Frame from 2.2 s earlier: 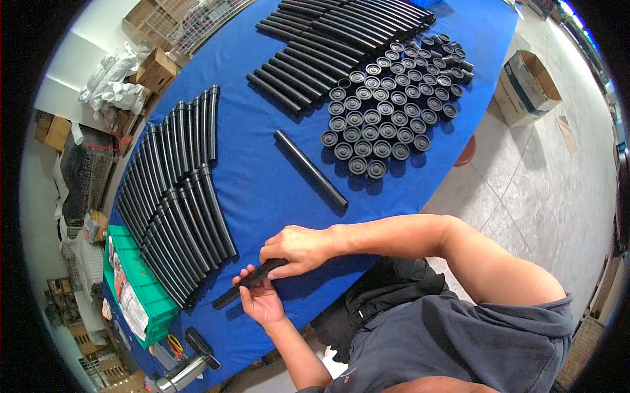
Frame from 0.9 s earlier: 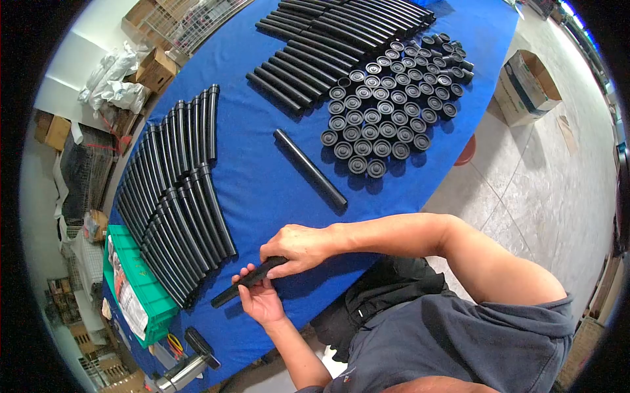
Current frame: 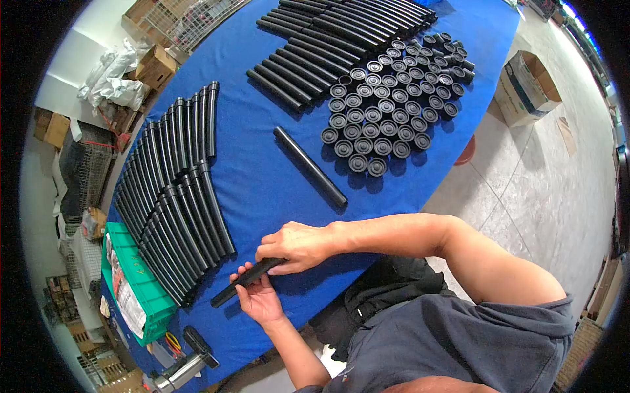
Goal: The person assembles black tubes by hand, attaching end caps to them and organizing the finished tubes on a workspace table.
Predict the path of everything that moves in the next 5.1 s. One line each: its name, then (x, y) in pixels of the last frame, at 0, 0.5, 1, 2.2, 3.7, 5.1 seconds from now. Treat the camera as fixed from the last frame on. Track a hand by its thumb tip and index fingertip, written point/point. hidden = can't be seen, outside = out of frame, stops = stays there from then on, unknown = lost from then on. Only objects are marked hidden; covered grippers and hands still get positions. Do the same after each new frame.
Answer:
black tube with end cap: (247, 279) (247, 279) (248, 279) (248, 277) (245, 277) (182, 126)
left hand: (237, 287)/(233, 275) (237, 287)/(233, 276) (236, 288)/(234, 276) (238, 288)/(235, 275) (237, 286)/(235, 273) (187, 133)/(178, 134)
right hand: (279, 277)/(267, 259) (275, 277)/(268, 258) (275, 276)/(267, 258) (275, 275)/(269, 257) (270, 267)/(263, 254) (254, 239)/(257, 237)

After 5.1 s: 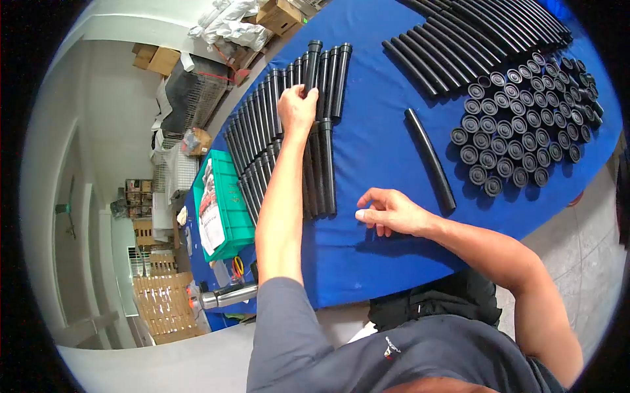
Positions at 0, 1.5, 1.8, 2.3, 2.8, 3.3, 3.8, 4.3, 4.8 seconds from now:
left hand: (314, 90)/(304, 88) (398, 124)/(394, 128) stops
right hand: (359, 214)/(361, 209) (381, 272)/(388, 265) (379, 276)/(388, 268) (599, 122)/(605, 123) (594, 124)/(602, 120) (597, 134)/(602, 113) (581, 110)/(587, 110) (582, 112)/(587, 112) (589, 86)/(589, 83)

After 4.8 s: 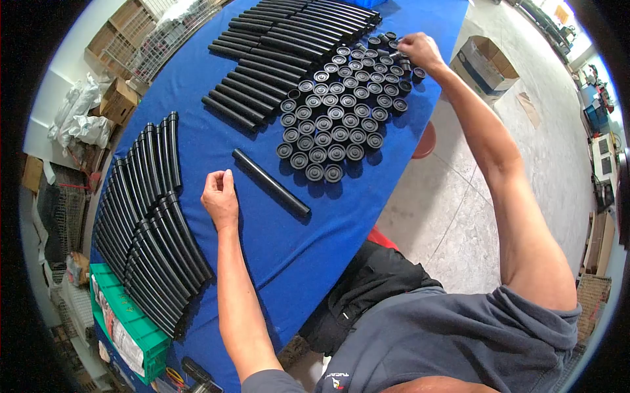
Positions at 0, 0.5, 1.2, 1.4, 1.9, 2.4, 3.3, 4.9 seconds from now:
right hand: (398, 46)/(399, 43) (388, 48)/(377, 42) (387, 51)/(378, 46) (386, 53)/(378, 48) (385, 50)/(383, 43) (384, 51)/(382, 45) (360, 47)/(357, 43) (395, 56)/(399, 51)

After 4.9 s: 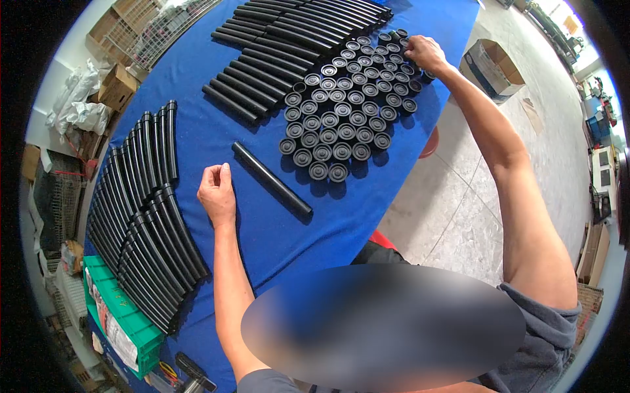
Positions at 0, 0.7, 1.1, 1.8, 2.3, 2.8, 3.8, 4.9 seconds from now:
right hand: (406, 55)/(410, 50) (419, 67)/(419, 60) (420, 67)/(422, 61) (417, 56)/(411, 45) (421, 48)/(419, 39) (422, 61)/(429, 61) (412, 38)/(419, 41) (397, 35)/(391, 33)

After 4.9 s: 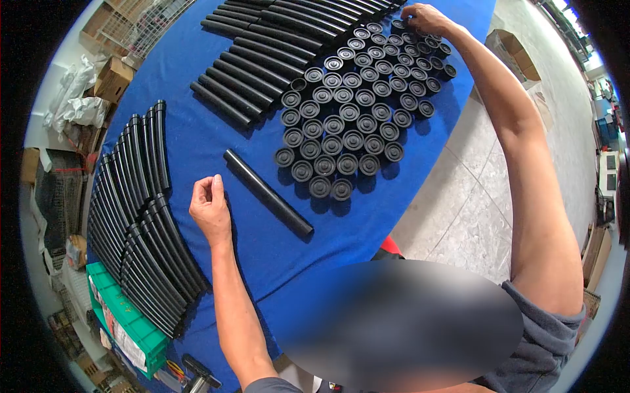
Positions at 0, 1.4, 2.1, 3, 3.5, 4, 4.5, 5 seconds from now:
plain black tube: (268, 193) (268, 193) (270, 193) (262, 311) (256, 304) (256, 299) (259, 301) (228, 328)
right hand: (412, 23)/(405, 19) (369, 193)/(367, 174) (353, 218)/(364, 195) (294, 320)/(273, 303) (269, 321)/(245, 309) (269, 312)/(248, 308) (272, 314)/(251, 309) (272, 325)/(238, 303)

